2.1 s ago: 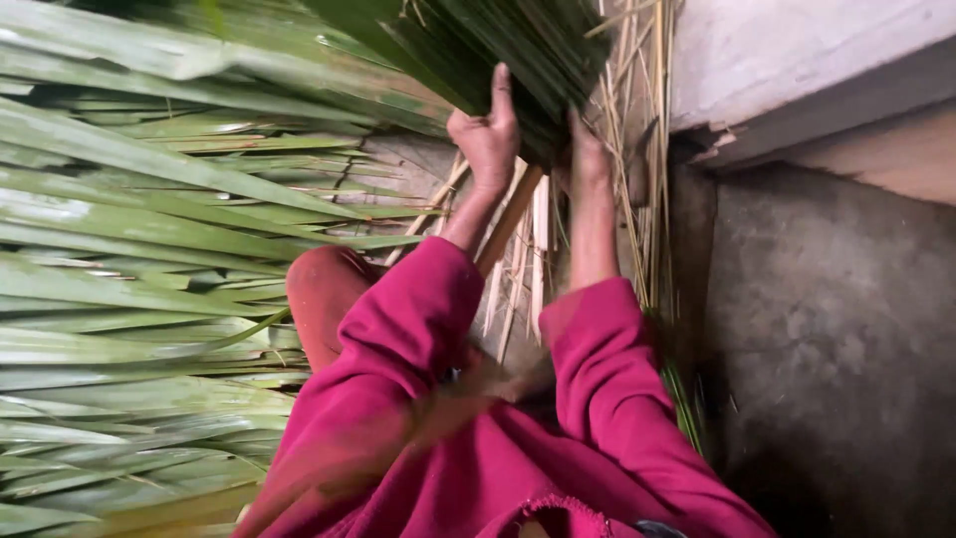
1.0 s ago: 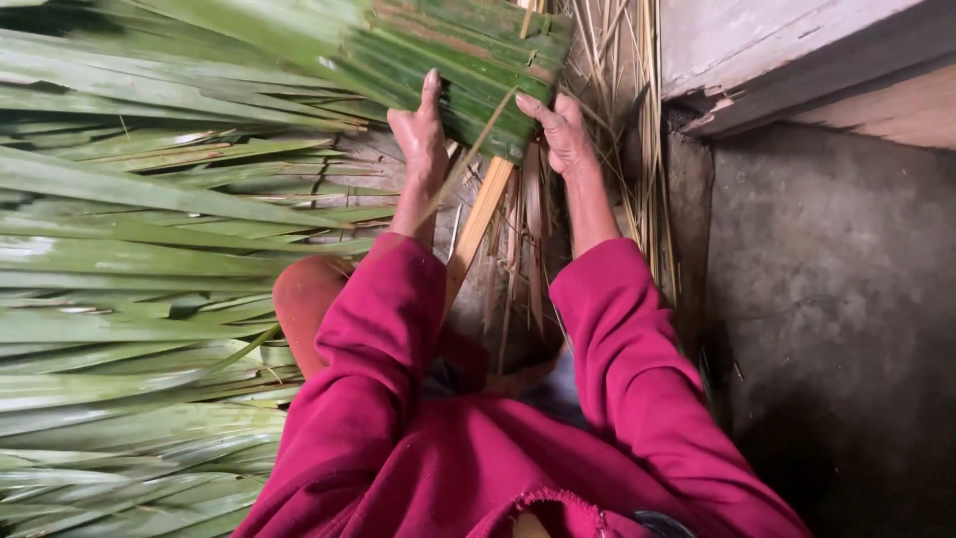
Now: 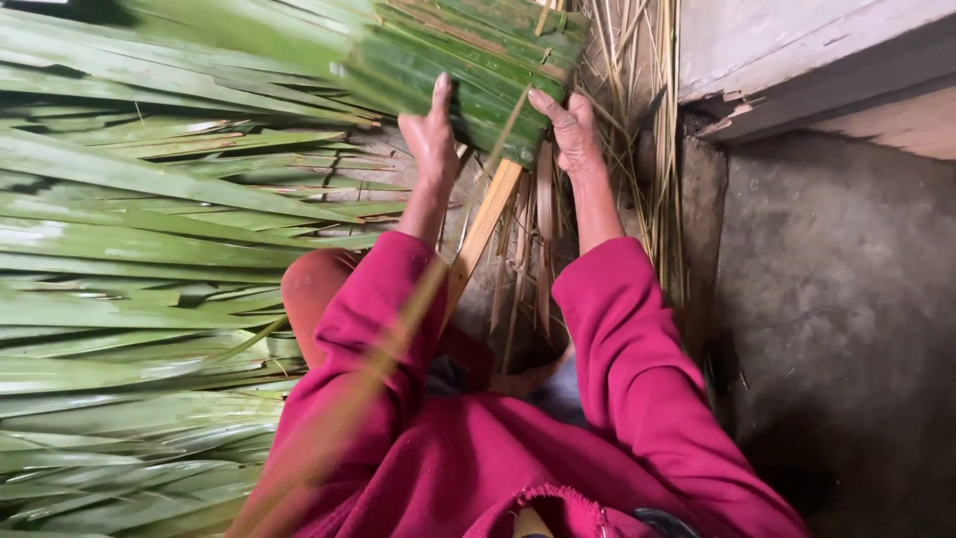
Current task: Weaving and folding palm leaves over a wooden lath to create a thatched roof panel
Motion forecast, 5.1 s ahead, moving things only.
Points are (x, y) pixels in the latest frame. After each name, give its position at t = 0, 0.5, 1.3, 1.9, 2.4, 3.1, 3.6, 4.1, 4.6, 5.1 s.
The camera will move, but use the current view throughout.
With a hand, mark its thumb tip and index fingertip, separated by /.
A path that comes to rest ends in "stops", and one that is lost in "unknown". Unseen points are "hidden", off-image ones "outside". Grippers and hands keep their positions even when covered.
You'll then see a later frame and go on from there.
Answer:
long thin stitching strip: (418, 306) (418, 306) (418, 306) (418, 306) (418, 306) (418, 306) (418, 306) (411, 270) (382, 332) (356, 324)
left hand: (445, 80)/(448, 87) (450, 79)/(465, 114) (464, 90)/(474, 118) (495, 102)/(484, 118) (499, 107)/(487, 120) (490, 98)/(481, 120) (489, 98)/(492, 117) (490, 101)/(489, 109) stops
right hand: (534, 99)/(537, 92) (526, 104)/(542, 105) (526, 105)/(531, 97) (523, 92)/(527, 90) (516, 101)/(527, 93) (516, 98)/(528, 92) (558, 79)/(576, 50) (540, 6)/(543, 10) (556, 73)/(553, 69) (535, 87)/(534, 81)

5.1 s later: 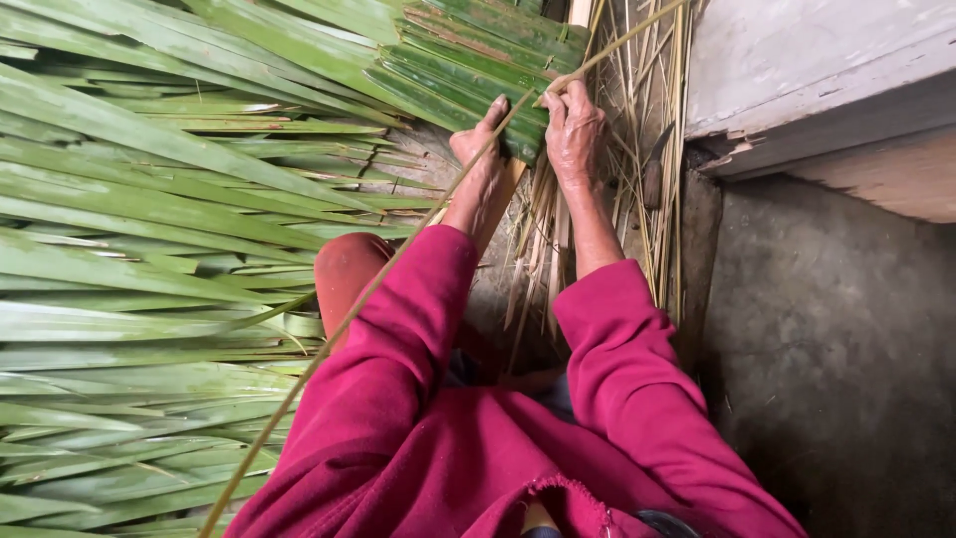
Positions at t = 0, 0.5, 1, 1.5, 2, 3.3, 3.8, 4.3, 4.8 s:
woven palm leaf panel on wooden lath: (478, 63) (479, 61) (481, 59) (483, 59) (487, 55) (491, 48) (485, 44) stops
long thin stitching strip: (366, 296) (367, 283) (396, 304) (395, 303) (347, 346) (178, 119) (617, 373) (490, 371) (414, 361)
left hand: (499, 102)/(500, 109) (498, 101)/(500, 114) (500, 101)/(501, 109) (502, 100)/(504, 109) (500, 99)/(503, 107) (503, 83)/(502, 93) (500, 75)/(504, 91) (500, 80)/(503, 86) (497, 82)/(501, 94)
right hand: (552, 92)/(551, 87) (545, 97)/(544, 94) (542, 99)/(546, 99) (540, 100)/(543, 98) (533, 96)/(537, 99) (569, 155)/(576, 148) (546, 118)/(531, 110) (536, 118)/(526, 123) (540, 124)/(530, 116)

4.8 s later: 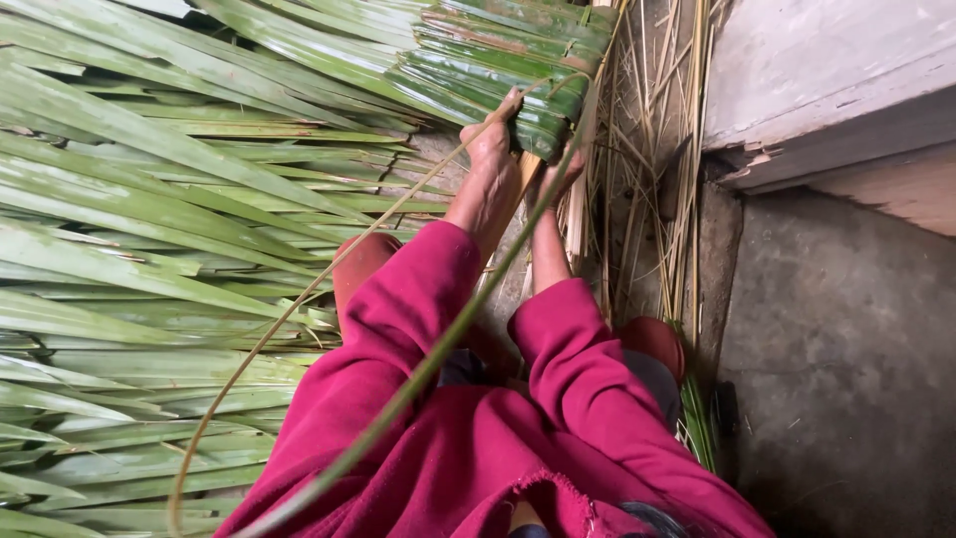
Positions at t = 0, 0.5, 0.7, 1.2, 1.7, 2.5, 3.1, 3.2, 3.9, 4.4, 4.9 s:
woven palm leaf panel on wooden lath: (497, 60) (498, 63) (494, 65) (483, 78) (476, 78) (479, 74) (484, 83) (483, 82) (481, 79) (488, 85) (483, 69)
long thin stitching strip: (426, 366) (471, 388) (471, 400) (469, 476) (462, 479) (447, 456) (459, 315) (450, 350) (581, 320) (749, 185) (729, 47)
left hand: (512, 94)/(516, 107) (511, 95)/(516, 111) (508, 96)/(515, 111) (501, 105)/(504, 124) (497, 109)/(501, 122) (522, 116)/(502, 129) (508, 121)/(501, 148) (508, 119)/(498, 149) (508, 124)/(492, 140) (516, 125)/(505, 144) (510, 118)/(509, 135)
right hand: (554, 135)/(545, 127) (544, 135)/(542, 130) (545, 135)/(541, 131) (560, 130)/(563, 123) (527, 129)/(528, 126) (528, 125)/(529, 129) (508, 205)/(505, 196) (508, 211)/(503, 204) (755, 436)/(763, 452) outside (609, 57)/(617, 47)

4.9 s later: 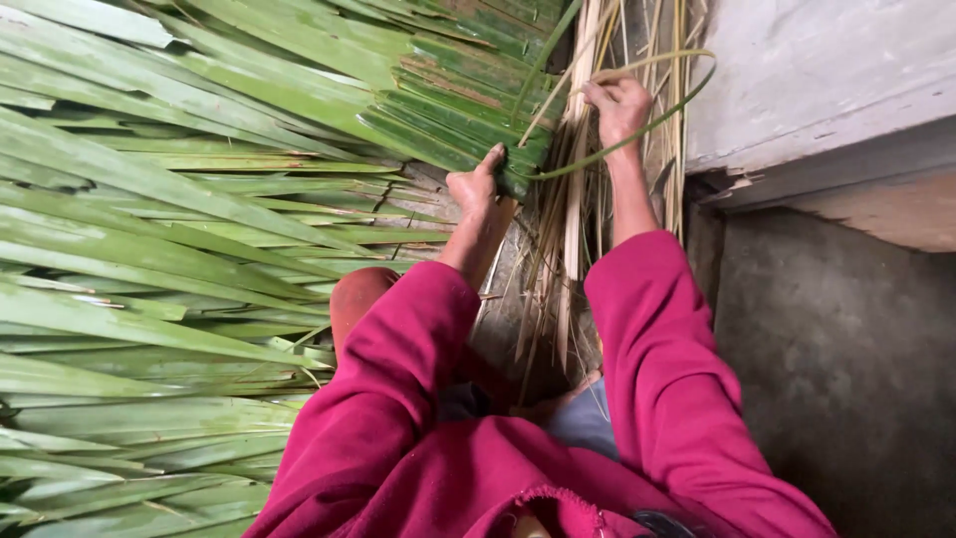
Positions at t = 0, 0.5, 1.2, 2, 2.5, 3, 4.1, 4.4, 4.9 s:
woven palm leaf panel on wooden lath: (466, 102) (463, 100) (467, 96) (472, 108) (474, 111) (464, 108) (469, 110) (468, 113) (477, 118)
long thin stitching strip: (702, 78) (602, 29) (540, 66) (536, 101) (518, 126) (479, 152) (500, 140) (504, 156) (544, 176)
right hand: (588, 87)/(595, 78) (550, 75)/(557, 60) (550, 113)/(551, 94) (495, 187)/(507, 181) (501, 194)/(503, 201) (483, 207)/(481, 217) (496, 206)/(485, 208) (490, 205)/(484, 208) (503, 195)/(497, 196)

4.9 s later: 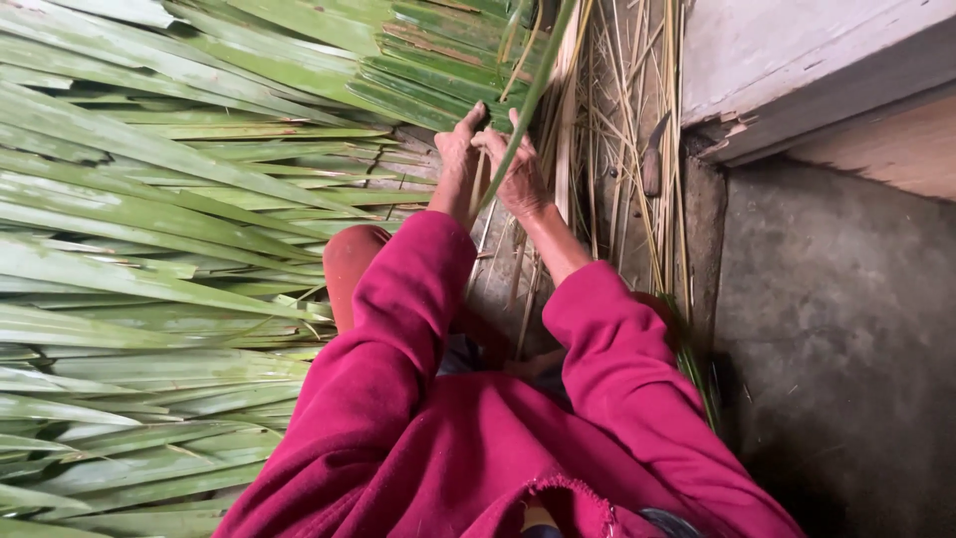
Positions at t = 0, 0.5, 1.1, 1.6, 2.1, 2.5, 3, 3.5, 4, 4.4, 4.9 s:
woven palm leaf panel on wooden lath: (451, 63) (445, 62) (445, 59) (442, 59) (440, 65) (439, 66) (436, 61) (442, 65) (468, 93) (448, 87) (448, 87)
long thin stitching strip: (523, 120) (442, 91) (473, 231) (399, 255) (449, 157) (466, 153) (481, 109) (429, 109) (433, 129) stops
left hand: (479, 107)/(480, 126) (471, 106)/(474, 124) (471, 104)/(474, 118) (470, 102)/(474, 119) (468, 101)/(473, 118) (468, 101)/(469, 109) (463, 92)/(468, 111) (463, 94)/(475, 106) (479, 108)/(487, 124) (478, 147)/(487, 153) (469, 186)/(469, 175)
right hand: (480, 142)/(474, 145) (474, 146)/(472, 153) (468, 147)/(465, 142) (463, 160)/(461, 162) (446, 171)/(442, 168) (448, 195)/(442, 183) (447, 205)/(442, 197) (448, 209)/(442, 196) (559, 233)/(583, 197) (720, 511)/outside (646, 399)/(689, 392)

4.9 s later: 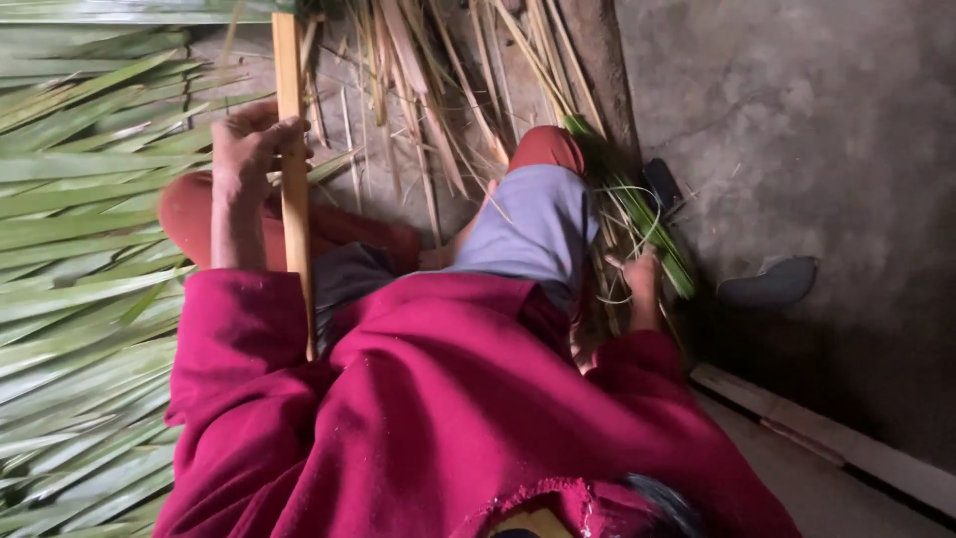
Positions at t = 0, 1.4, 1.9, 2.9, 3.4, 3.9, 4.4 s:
pair of green palm leaves: (639, 212) (701, 234) (589, 112) (591, 5) (343, 208) (302, 220) (293, 254)
small black mobile phone: (662, 184) (620, 305) (590, 126) stops
left hand: (296, 123)/(295, 106) (156, 183)/(143, 169) (162, 195)/(142, 183) (187, 160)/(155, 134) (424, 132)/(413, 107) (386, 143)/(380, 122) (419, 146)/(415, 122)
right hand: (622, 257)/(664, 233) (684, 231)/(679, 233) (618, 160)/(645, 146) (619, 88)/(656, 73) (472, 204)/(489, 175) (462, 174)/(476, 134) (449, 163)/(412, 108)

